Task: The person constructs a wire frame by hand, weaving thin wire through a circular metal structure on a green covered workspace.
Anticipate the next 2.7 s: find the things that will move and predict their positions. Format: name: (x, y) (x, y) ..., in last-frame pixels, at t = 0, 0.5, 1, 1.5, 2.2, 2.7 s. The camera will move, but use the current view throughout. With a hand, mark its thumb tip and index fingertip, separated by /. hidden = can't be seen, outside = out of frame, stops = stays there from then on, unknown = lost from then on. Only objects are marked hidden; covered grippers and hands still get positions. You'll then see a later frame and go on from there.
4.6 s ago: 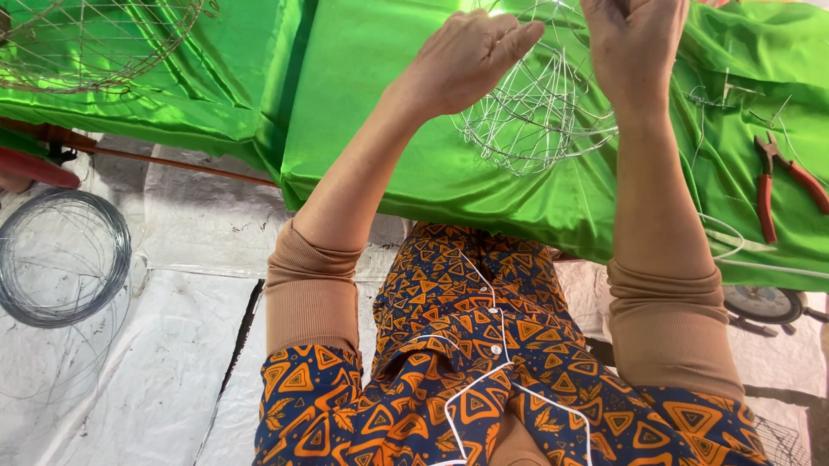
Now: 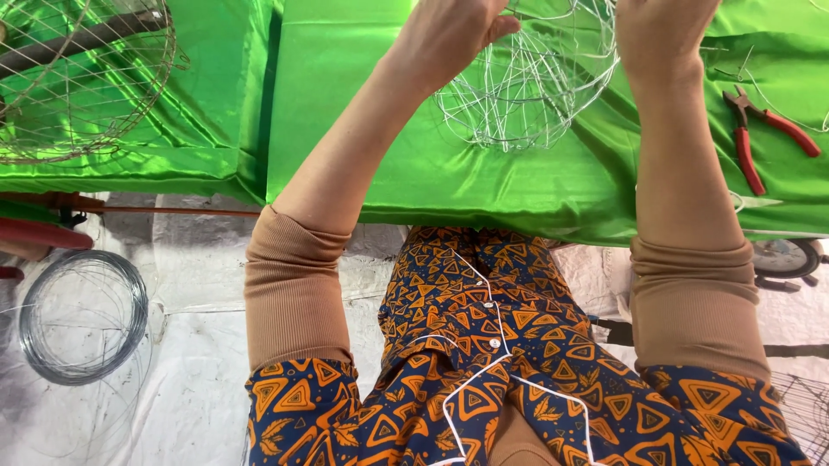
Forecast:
silver wire frame: (531, 62) (557, 71) (584, 81) (596, 75) (594, 81) (581, 76)

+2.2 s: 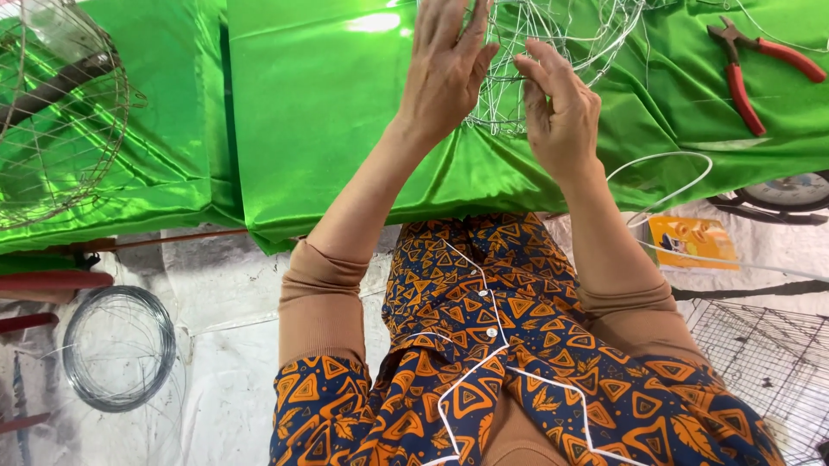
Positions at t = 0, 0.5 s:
left hand: (498, 41)/outside (532, 97)/(523, 87)
right hand: (526, 78)/(529, 49) (547, 78)/(550, 33)

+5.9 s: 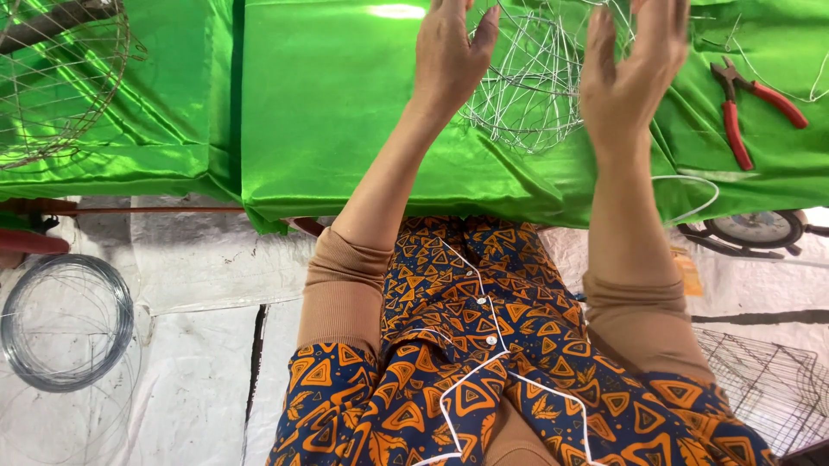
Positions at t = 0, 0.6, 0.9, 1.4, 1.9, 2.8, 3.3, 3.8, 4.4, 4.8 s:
silver wire frame: (551, 58) (555, 51) (558, 49) (556, 35) (548, 41) stops
left hand: (494, 10)/outside outside outside outside outside (421, 190)/(427, 178) (413, 193)/(395, 168) (408, 194)/(401, 173) (407, 192)/(404, 168) (410, 190)/(408, 166)
right hand: (611, 0)/outside (565, 61)/(583, 32) (557, 62)/(561, 58) (562, 61)/(564, 58) (563, 65)/(567, 61) (497, 229)/(488, 228) (512, 272)/(505, 270) (529, 251)/(527, 245) (527, 244)/(523, 238) (516, 241)/(509, 236)

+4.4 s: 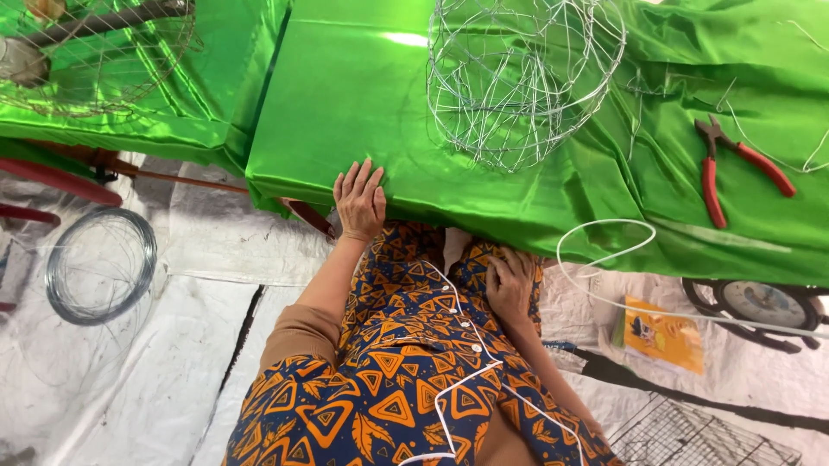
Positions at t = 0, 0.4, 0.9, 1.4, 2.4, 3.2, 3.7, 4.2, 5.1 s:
left hand: (381, 188)/(383, 167) (384, 187)/(387, 166) (389, 189)/(391, 166) (381, 185)/(383, 163) (378, 185)/(379, 164) (462, 42)/(471, 18) (486, 24)/(481, 6) (460, 12)/outside outside
right hand: (492, 262)/(489, 256) (483, 258)/(477, 252) (484, 258)/(475, 254) (467, 253)/(461, 248) (449, 254)/(444, 248) outside/(519, 25) outside outside outside

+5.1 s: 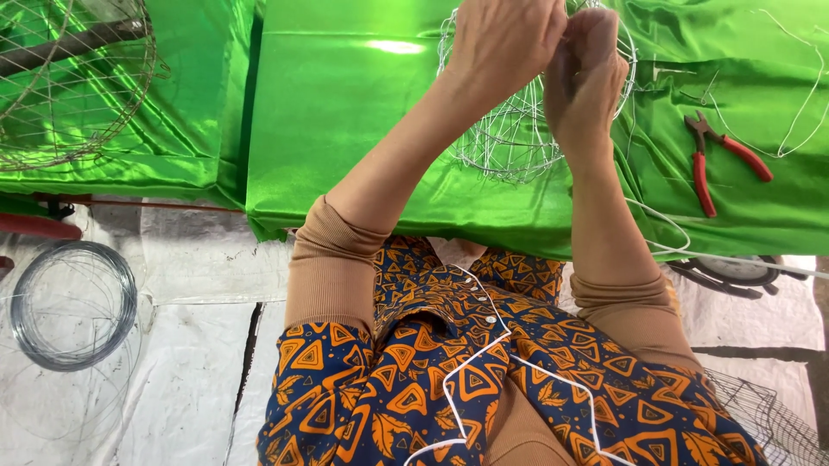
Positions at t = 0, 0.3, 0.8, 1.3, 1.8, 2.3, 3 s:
right hand: (562, 38)/(565, 41) (575, 43)/(570, 36) (563, 42)/(563, 17) (567, 41)/(570, 36) (561, 27)/(574, 32) (565, 14)/(572, 29) (560, 21)/(574, 30)

